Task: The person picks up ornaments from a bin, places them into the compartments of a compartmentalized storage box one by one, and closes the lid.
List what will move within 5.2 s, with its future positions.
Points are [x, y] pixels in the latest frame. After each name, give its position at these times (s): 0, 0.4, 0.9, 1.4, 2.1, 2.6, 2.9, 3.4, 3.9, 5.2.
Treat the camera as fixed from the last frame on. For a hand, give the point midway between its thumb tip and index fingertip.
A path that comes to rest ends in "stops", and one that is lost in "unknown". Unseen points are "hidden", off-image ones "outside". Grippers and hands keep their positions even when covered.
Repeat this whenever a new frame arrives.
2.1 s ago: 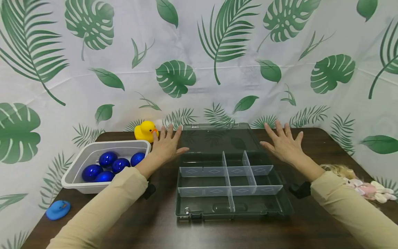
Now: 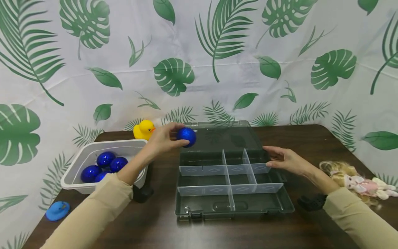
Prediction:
blue ball ornament: [187, 137] [241, 145] [257, 154] [256, 158] stops
blue ball ornament: [129, 175] [129, 175] [129, 175] [129, 175] [129, 175] [129, 173] [131, 172] [156, 139] [224, 145] [236, 160]
left hand: [188, 135] [243, 141] [261, 150] [259, 154] [159, 150] [139, 169] [138, 170] [160, 135] [227, 141] [215, 145]

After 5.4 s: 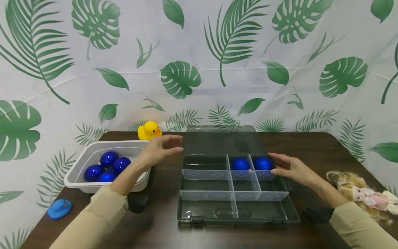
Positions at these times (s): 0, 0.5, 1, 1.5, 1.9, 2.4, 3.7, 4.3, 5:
blue ball ornament: [122, 165] [122, 165] [130, 167] [130, 157] [172, 147] [205, 161] [217, 166] stops
blue ball ornament: [108, 178] [108, 178] [108, 178] [108, 178] [108, 178] [108, 178] [108, 178] [108, 178] [119, 174]
left hand: [184, 145] [132, 156] [134, 162] [134, 153] [171, 144] [206, 158] [136, 160] [115, 170] [125, 169]

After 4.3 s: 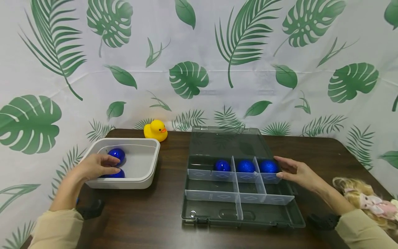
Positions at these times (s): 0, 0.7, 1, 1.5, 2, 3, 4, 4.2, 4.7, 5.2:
blue ball ornament: [115, 174] [126, 171] [135, 151] [223, 153] [272, 173] [274, 188] [271, 186] stops
blue ball ornament: [116, 156] [116, 156] [116, 156] [116, 156] [116, 156] [116, 156] [116, 156] [116, 156] [122, 156] [130, 158]
left hand: [122, 167] [132, 166] [141, 146] [224, 148] [275, 170] [278, 181] [136, 137] [124, 140] [125, 147] [134, 153]

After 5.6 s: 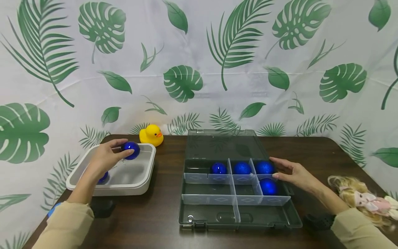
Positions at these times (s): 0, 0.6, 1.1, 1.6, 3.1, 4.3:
blue ball ornament: [130, 150] [224, 157] [249, 175] [245, 188] stops
blue ball ornament: [102, 177] [102, 177] [102, 177] [102, 177] [98, 174] [169, 161]
left hand: [135, 145] [225, 152] [251, 171] [249, 180] [108, 165] [169, 157]

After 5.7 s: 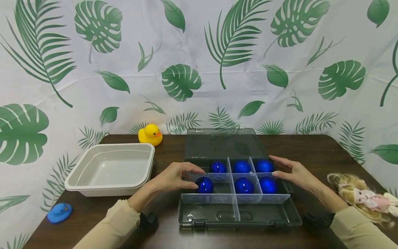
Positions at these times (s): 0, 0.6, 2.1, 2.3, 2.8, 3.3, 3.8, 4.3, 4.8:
blue ball ornament: [204, 186] [206, 158] stops
gray translucent compartment box with hinged lid: [236, 190] [236, 190] [237, 193] [237, 192] [237, 191] [239, 177] [235, 162] stops
left hand: [202, 178] [188, 134] [187, 133] [186, 131] [182, 154] [192, 174] [194, 161] stops
right hand: [273, 165] [277, 150] [269, 130] [274, 129] [296, 150] [290, 170] [279, 157] stops

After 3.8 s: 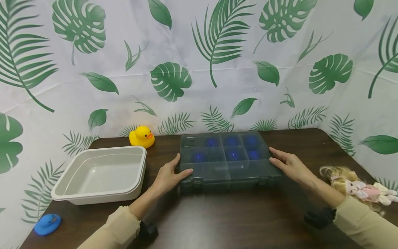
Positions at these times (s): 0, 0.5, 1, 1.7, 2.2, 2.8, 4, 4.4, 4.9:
right hand: [272, 153] [271, 155] [271, 155] [207, 190] [202, 192] [203, 191] [200, 187] [198, 186] [219, 194]

